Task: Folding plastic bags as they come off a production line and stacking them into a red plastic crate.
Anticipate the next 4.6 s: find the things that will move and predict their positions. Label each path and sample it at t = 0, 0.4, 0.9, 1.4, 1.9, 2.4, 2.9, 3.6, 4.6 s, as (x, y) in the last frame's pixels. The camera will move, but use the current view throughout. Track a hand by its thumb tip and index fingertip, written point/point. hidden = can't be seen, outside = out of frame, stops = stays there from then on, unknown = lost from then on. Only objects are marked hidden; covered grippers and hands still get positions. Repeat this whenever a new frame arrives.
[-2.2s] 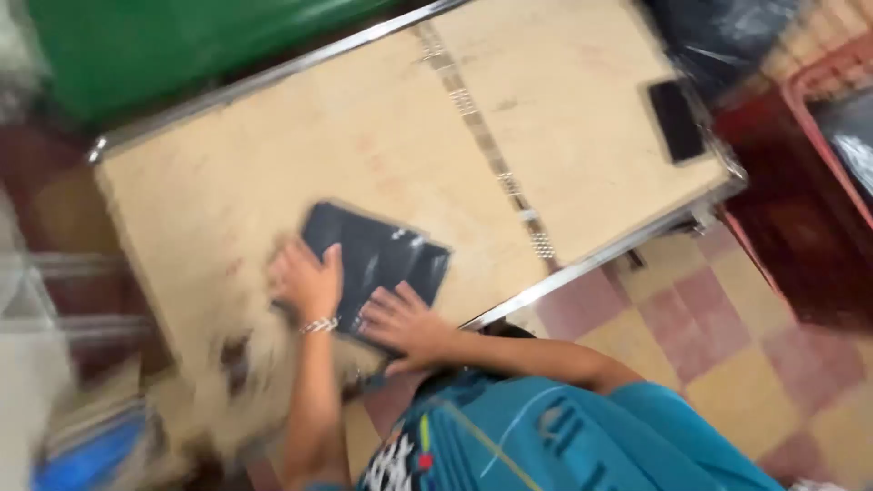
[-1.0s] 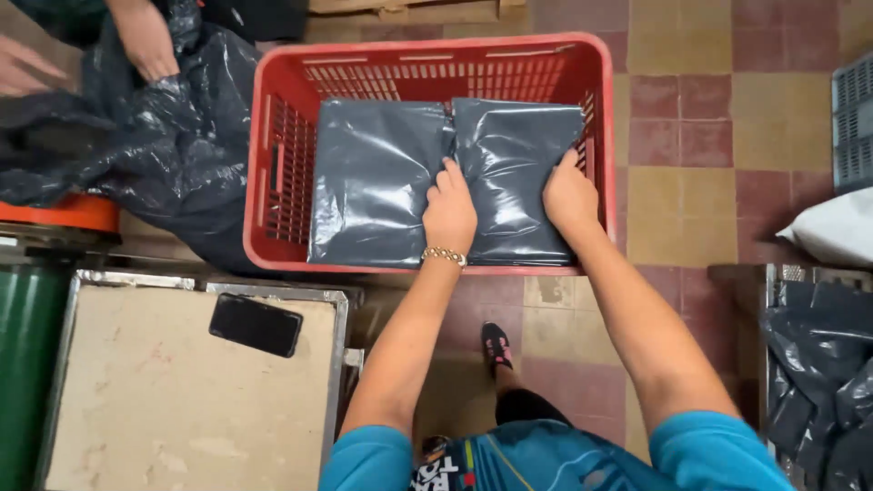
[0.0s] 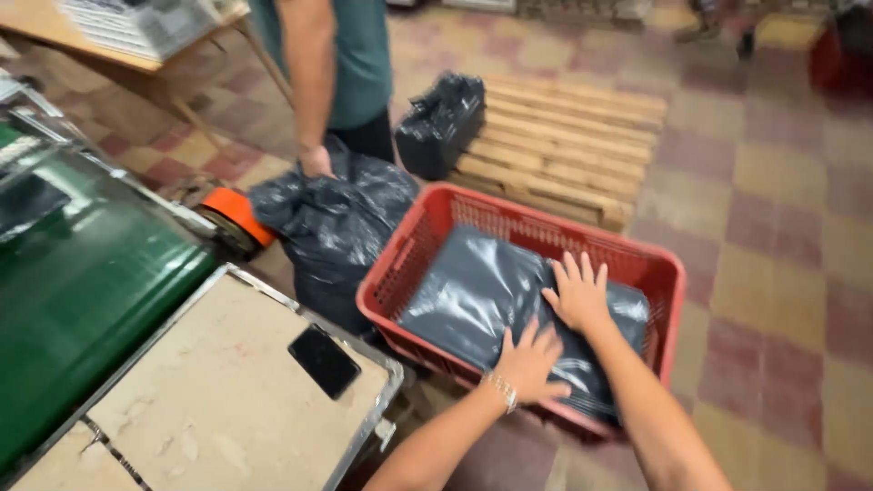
left hand: (570, 392)/(560, 343) (508, 402)/(493, 359) outside outside outside outside outside outside outside
right hand: (543, 291)/(553, 262) (477, 297)/(483, 264) (254, 451)/(245, 407) outside (144, 477)/(166, 455) (125, 398)/(131, 397) (103, 356)/(134, 365) outside outside

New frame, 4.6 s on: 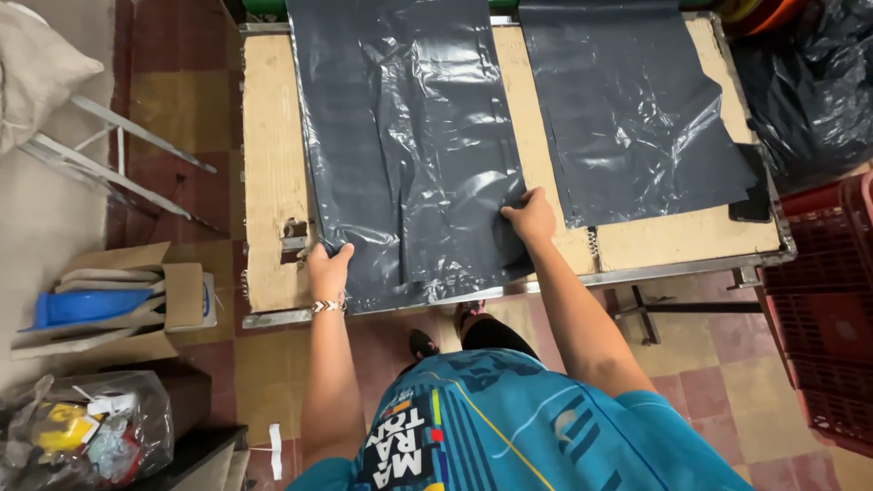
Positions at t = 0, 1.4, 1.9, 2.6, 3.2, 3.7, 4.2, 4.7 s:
batch of black plastic bags: (409, 143) (409, 106) (407, 73) (462, 232) (424, 154) (426, 147) (423, 136) (423, 167)
left hand: (351, 246)/(343, 250) (409, 192)/(384, 166) (349, 244)/(296, 218) (317, 372)/(354, 358) (315, 184)/(311, 186) (356, 234)/(334, 234) (453, 152)/(437, 126) (307, 124)/(343, 138)
right hand: (504, 211)/(525, 200) (504, 235)/(504, 193) (516, 113)/(514, 92) (677, 292)/(660, 276) (484, 72)/(484, 75) (483, 62)/(495, 70) (462, 53)/(472, 42) (512, 159)/(508, 150)

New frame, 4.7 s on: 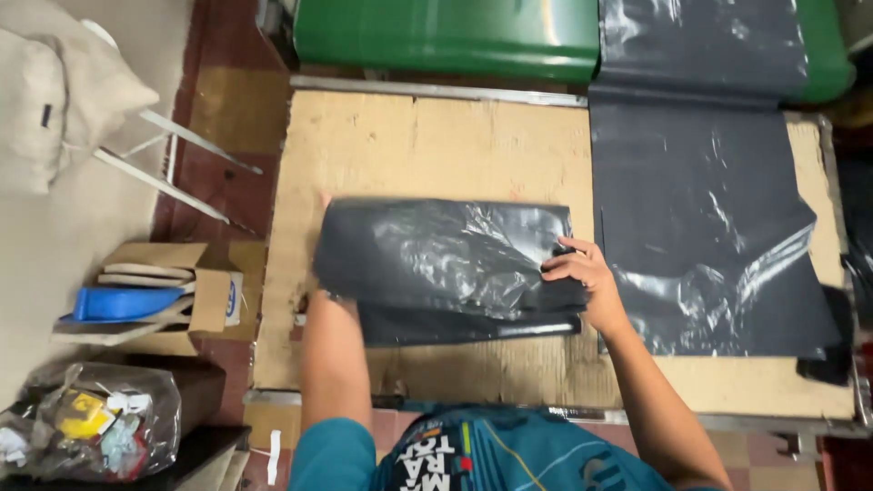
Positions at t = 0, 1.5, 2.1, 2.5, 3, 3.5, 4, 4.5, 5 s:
batch of black plastic bags: (450, 266) (442, 334) (449, 289) (403, 309) stops
batch of black plastic bags: (703, 157) (703, 157) (703, 157) (691, 168) (679, 183) (704, 175) (723, 181) (705, 306) (616, 232)
left hand: (339, 194)/(375, 206) (449, 379)/(442, 375) (400, 282)/(383, 287) (489, 287)/(469, 259) (595, 302)/(621, 285) (588, 318)/(620, 267) (625, 306)/(627, 298) (631, 281)/(637, 295) (552, 210)/(533, 210)
right hand: (549, 287)/(546, 280) (457, 433)/(439, 408) (511, 335)/(502, 332) (792, 263)/(818, 255) (809, 210)/(806, 207) outside outside outside (736, 182)/(745, 181)

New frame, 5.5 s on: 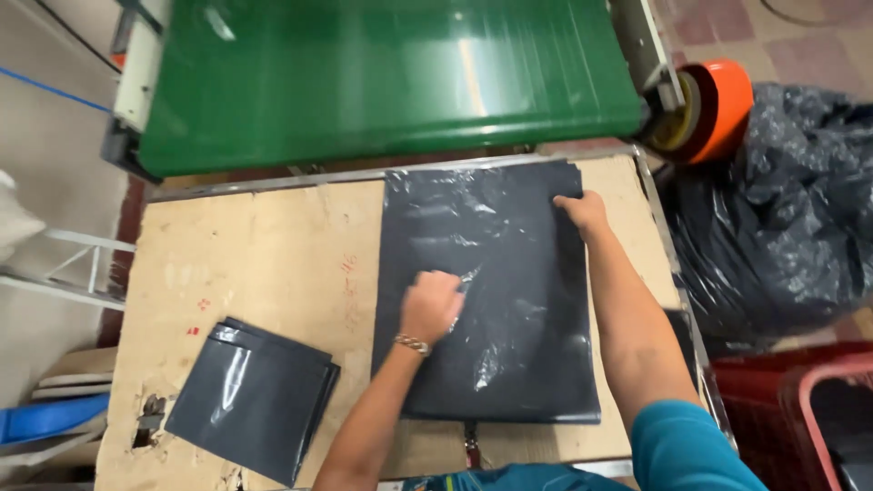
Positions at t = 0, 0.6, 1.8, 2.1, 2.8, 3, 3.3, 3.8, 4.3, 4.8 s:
batch of black plastic bags: (487, 291) (483, 355) (501, 402) (543, 369) (548, 376) (543, 410) (355, 406) (255, 394) (239, 402) (255, 405)
left hand: (458, 295)/(458, 284) (365, 258)/(399, 278) (511, 358)/(506, 371) (486, 298)/(482, 307) (514, 325)/(508, 312) (503, 408)/(490, 397) (273, 420)/(249, 407) (197, 371)/(186, 362) (233, 400)/(189, 367) (236, 357)/(221, 336)
right hand: (553, 199)/(567, 198) (585, 385)/(584, 380) (491, 489)/(478, 469) (568, 439)/(558, 440) (568, 421)/(570, 418) (562, 425)/(571, 416) (397, 420)/(404, 399) (291, 412)/(300, 403) (246, 487)/(196, 455) (245, 453)/(244, 407)

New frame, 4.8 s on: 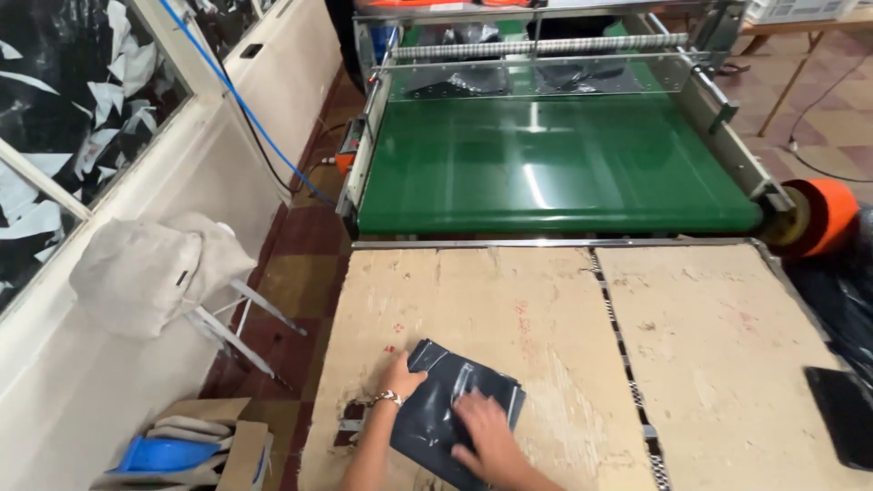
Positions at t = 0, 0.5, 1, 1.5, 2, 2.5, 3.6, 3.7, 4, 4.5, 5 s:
batch of black plastic bags: (453, 413) (685, 489) outside outside hidden hidden hidden hidden hidden hidden hidden
batch of black plastic bags: (456, 411) (694, 487) outside outside outside hidden hidden hidden hidden hidden hidden
batch of black plastic bags: (457, 68) (457, 68) (457, 68) (457, 68) (457, 68) (457, 68) (438, 236) (438, 272) (453, 382) (432, 364) (462, 333)
batch of black plastic bags: (584, 65) (584, 65) (584, 65) (584, 65) (584, 65) (584, 65) (643, 242) (657, 281) stops
left hand: (429, 372)/(409, 356) (668, 435)/(657, 379) outside outside outside (797, 417)/(789, 405) (430, 301)/(432, 295) (431, 346)/(435, 334) outside/(413, 487) (413, 356)/(405, 348) (377, 402)/(368, 425)
right hand: (454, 451)/(456, 405) (707, 479)/(696, 463) outside outside unknown

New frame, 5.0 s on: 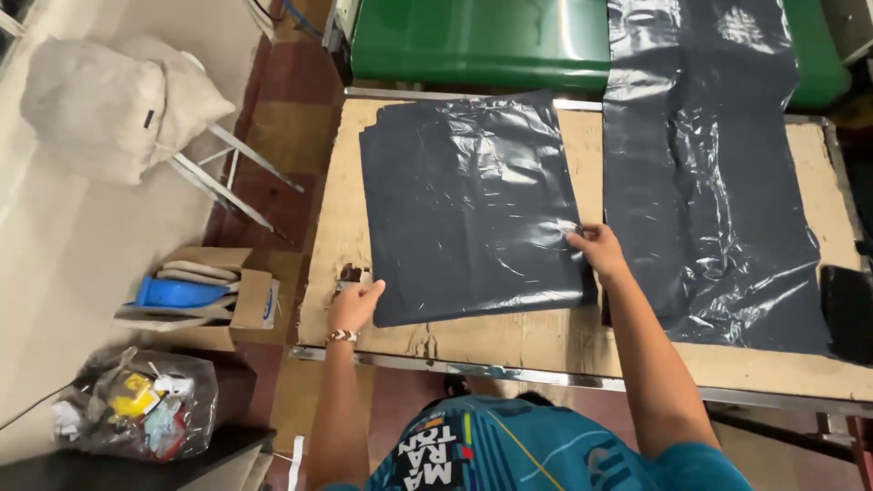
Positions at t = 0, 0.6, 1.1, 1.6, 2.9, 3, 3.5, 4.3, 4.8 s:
batch of black plastic bags: (473, 211) (481, 201) (492, 202) (482, 202) (469, 209) (467, 206) (467, 193) (485, 261) (477, 263)
left hand: (384, 283)/(374, 302) (390, 276)/(382, 273) (369, 308)/(379, 304) (388, 294)/(379, 304) (496, 247)/(477, 205) (508, 242)/(490, 202) (441, 193)/(464, 195) (405, 243)/(386, 224) (414, 257)/(380, 233)
right hand: (562, 234)/(580, 227) (556, 201)/(575, 178) (564, 276)/(576, 272) (563, 281)/(570, 286) (536, 178)/(572, 163) (524, 163)/(560, 146) (505, 138)/(511, 132) (549, 252)/(536, 241) (529, 238)/(553, 206)

